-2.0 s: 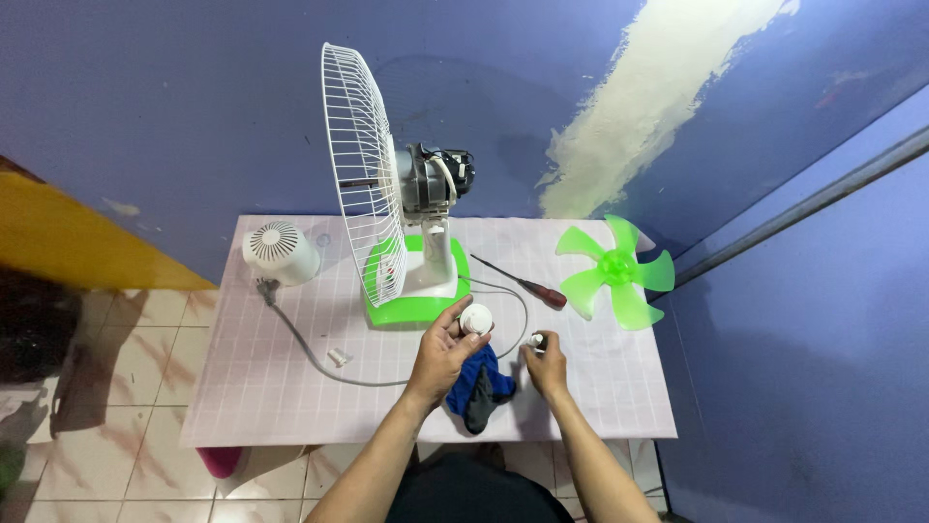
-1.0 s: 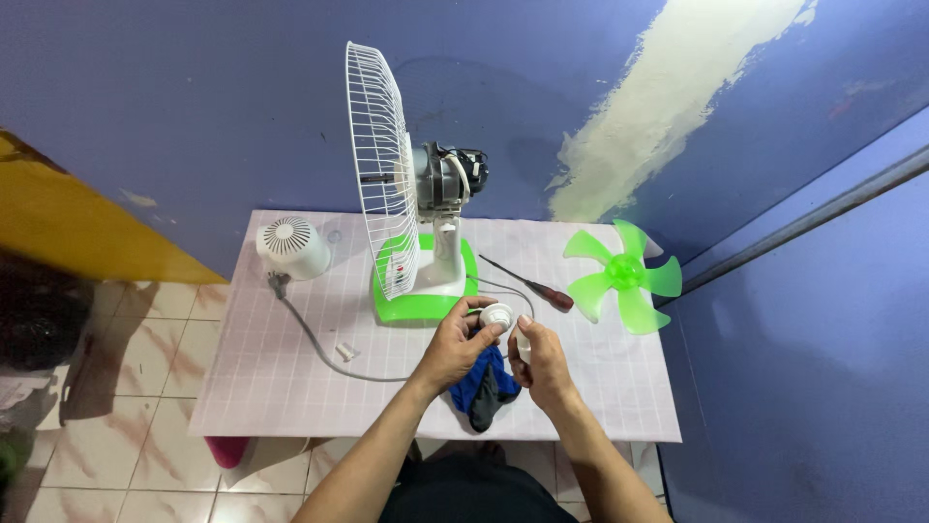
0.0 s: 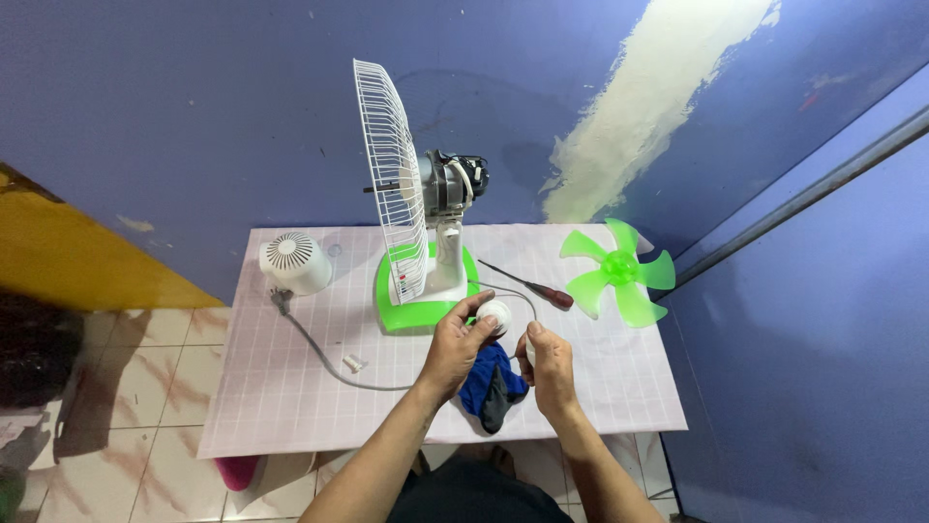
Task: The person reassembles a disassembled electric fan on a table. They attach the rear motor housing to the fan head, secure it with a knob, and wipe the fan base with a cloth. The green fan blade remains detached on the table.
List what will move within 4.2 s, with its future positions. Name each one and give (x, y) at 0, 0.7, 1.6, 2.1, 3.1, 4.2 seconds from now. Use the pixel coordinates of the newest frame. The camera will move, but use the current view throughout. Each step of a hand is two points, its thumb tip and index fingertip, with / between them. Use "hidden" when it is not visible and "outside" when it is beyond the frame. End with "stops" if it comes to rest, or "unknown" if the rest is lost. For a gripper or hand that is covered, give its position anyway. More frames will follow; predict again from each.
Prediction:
white round blade cap: (493, 315) (509, 316) (531, 313) (492, 324) (450, 321) hidden
small spray bottle: (531, 349) (552, 351) (596, 343) (570, 326) (556, 331) (556, 331)
blue and gray cloth: (491, 386) (491, 386) (491, 386) (491, 386) (470, 371) (490, 360)
left hand: (493, 317)/(494, 294) (513, 321)/(501, 293) (533, 317)/(521, 303) (496, 328)/(480, 320) (453, 327)/(447, 308) (474, 341)/(477, 341)
right hand: (537, 327)/(523, 355) (551, 331)/(539, 358) (590, 324)/(569, 350) (555, 331)/(560, 320) (482, 360)/(483, 359) (504, 317)/(510, 305)

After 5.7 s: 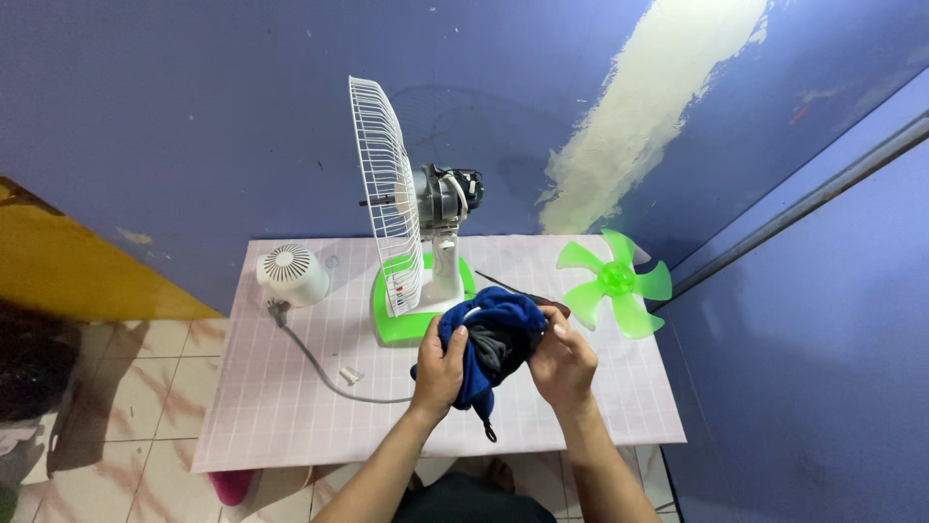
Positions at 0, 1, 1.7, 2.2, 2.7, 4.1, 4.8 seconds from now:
white round blade cap: (472, 315) (482, 320) (493, 331) (491, 334) (490, 336) hidden (469, 339)
blue and gray cloth: (491, 346) (496, 350) (489, 367) (486, 373) stops
left hand: (463, 325)/(469, 318) (465, 318)/(474, 313) (480, 328)/(489, 318) (481, 329)/(487, 340) (480, 327)/(478, 332) (467, 319)/(481, 328) (456, 312)/(469, 332)
right hand: (553, 325)/(536, 314) (528, 320)/(528, 306) (509, 320)/(502, 315) (490, 327)/(498, 334) (497, 340)/(490, 330) (472, 344)/(482, 319) (488, 325)/(486, 326)

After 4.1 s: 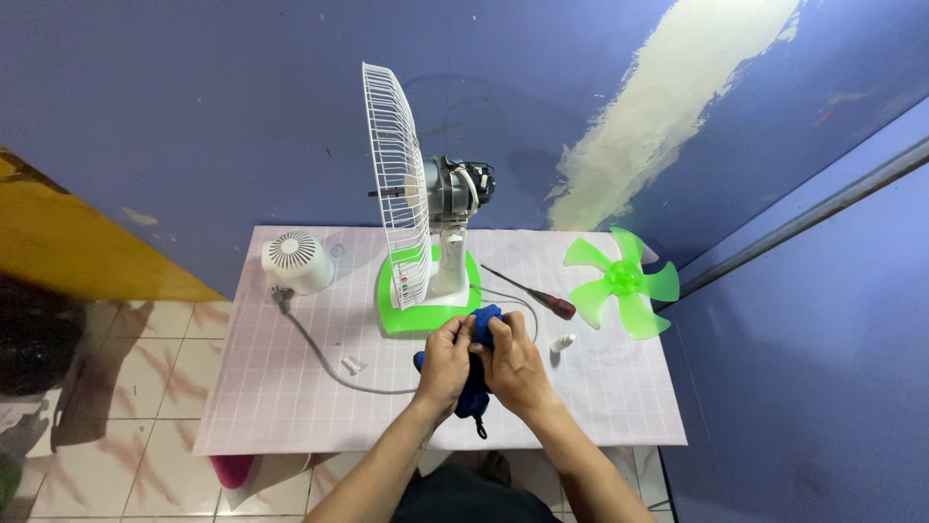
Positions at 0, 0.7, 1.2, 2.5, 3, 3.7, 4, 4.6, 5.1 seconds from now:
white round blade cap: hidden (474, 339) (492, 339) (494, 323) (488, 323) (480, 322) (476, 322) (479, 334) (460, 326)
blue and gray cloth: (476, 369) (483, 372) (491, 374) (488, 378) (477, 358) (483, 378) (502, 364) (489, 363) (506, 359)
left hand: (473, 319)/(486, 328) (462, 311)/(474, 332) (470, 317)/(485, 338) (489, 329)/(479, 339) (462, 318)/(477, 331) (484, 338)/(494, 334) (455, 314)/(480, 312) (471, 316)/(485, 337) (432, 302)/(466, 313)
right hand: (476, 343)/(488, 319) (494, 326)/(492, 326) (518, 315)/(510, 319) (511, 331)/(502, 328) (489, 347)/(482, 321) (499, 328)/(504, 330) (532, 324)/(528, 320) (490, 346)/(493, 326) (523, 335)/(516, 325)

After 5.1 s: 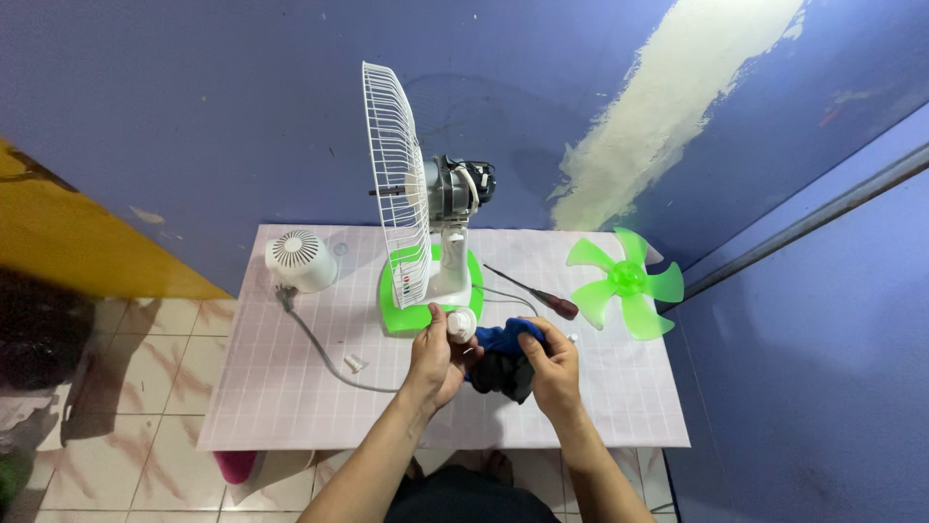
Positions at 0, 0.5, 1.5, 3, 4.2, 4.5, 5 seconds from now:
white round blade cap: (460, 325) (469, 338) (448, 341) hidden (468, 356) (468, 347) (467, 330)
blue and gray cloth: (505, 359) (503, 373) (502, 370) (469, 364) (539, 362) (536, 344) (523, 351)
left hand: (431, 300)/(466, 312) (501, 324)/(489, 337) (467, 337)/(462, 325) (449, 314)/(459, 331) (500, 364)/(508, 339) (483, 338)/(484, 332) (495, 335)/(493, 313)
right hand: (523, 334)/(516, 324) (520, 347)/(513, 321) (516, 359)/(523, 336) (517, 327)/(519, 316) (566, 311)/(572, 307) (587, 306)/(590, 302) (559, 333)/(567, 316)

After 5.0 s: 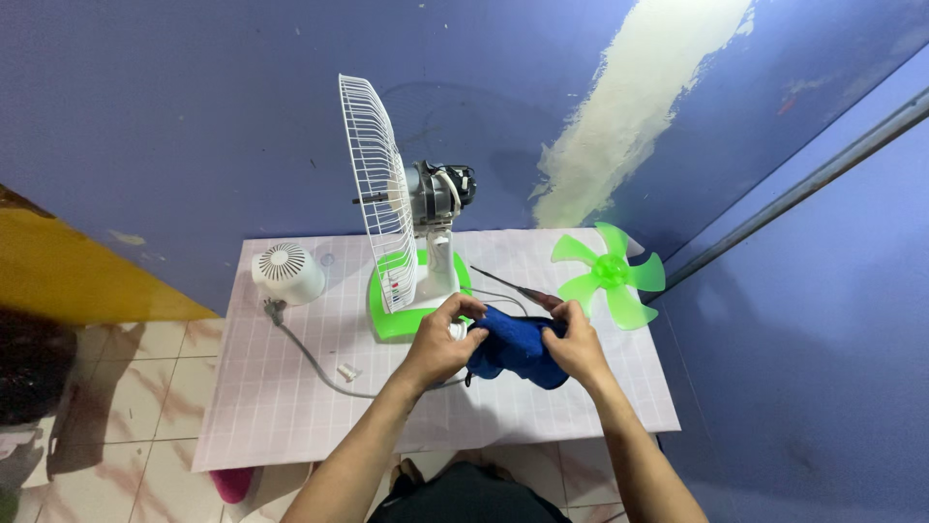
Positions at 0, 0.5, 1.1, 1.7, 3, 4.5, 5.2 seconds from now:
white round blade cap: (457, 331) (455, 345) (462, 337) (453, 335) (480, 330) hidden (471, 329)
blue and gray cloth: (514, 347) (467, 389) (479, 375) (504, 365) (492, 397) (491, 372) (502, 385)
left hand: (486, 333)/(482, 312) (475, 356)/(480, 331) (478, 330)/(479, 322) (455, 305)/(462, 316) (469, 325)/(484, 321) (457, 326)/(476, 326) (447, 309)/(474, 309)
right hand: (548, 327)/(554, 310) (505, 355)/(507, 343) (497, 345)/(503, 329) (505, 335)/(511, 323) (486, 341)/(483, 329) (470, 344)/(477, 330) (503, 344)/(503, 325)

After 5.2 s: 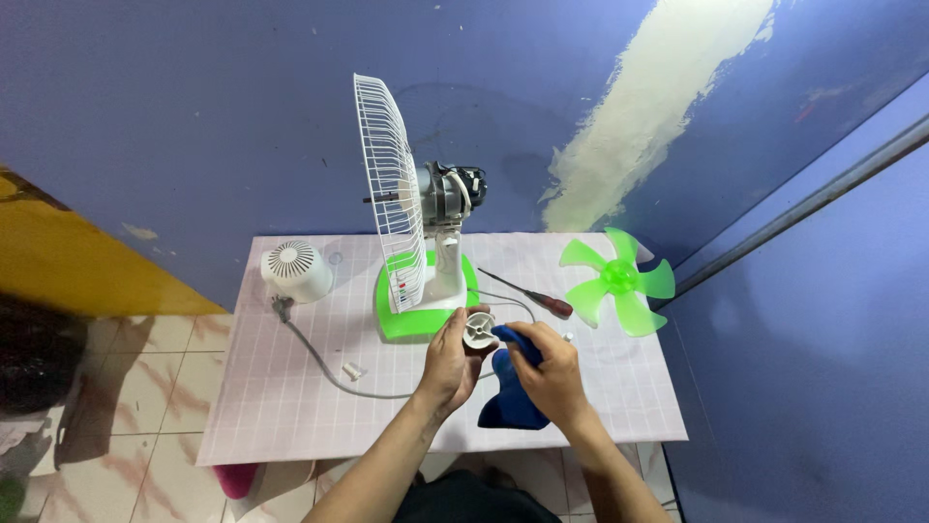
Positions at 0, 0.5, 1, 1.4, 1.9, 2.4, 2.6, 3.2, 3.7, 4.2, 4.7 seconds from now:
white round blade cap: (479, 330) (488, 332) (485, 330) (492, 332) (498, 331) (487, 323) (491, 323) (488, 330) (466, 327) (486, 355) (488, 349)
blue and gray cloth: (509, 386) (497, 391) (503, 376) (526, 381) (497, 385) (521, 394) (513, 395) (497, 406) (507, 388) (531, 357) (531, 357)
left hand: (455, 310)/(483, 310) (487, 332)/(501, 315) (464, 321)/(485, 311) (481, 328)/(496, 315) (495, 334)/(501, 314) (469, 320)/(484, 305) (475, 321)/(491, 306) (481, 328)/(490, 315) (471, 333)/(464, 317) (488, 370)/(487, 342) (491, 375)/(474, 343)
right hand: (511, 346)/(512, 327) (498, 343)/(499, 325) (510, 335)/(517, 317) (505, 340)/(507, 321) (506, 338)/(506, 323) (516, 345)/(509, 329) (507, 351)/(496, 337) (501, 354)/(495, 345) (507, 351)/(507, 340) (496, 364)/(492, 341) (493, 356)/(493, 339)

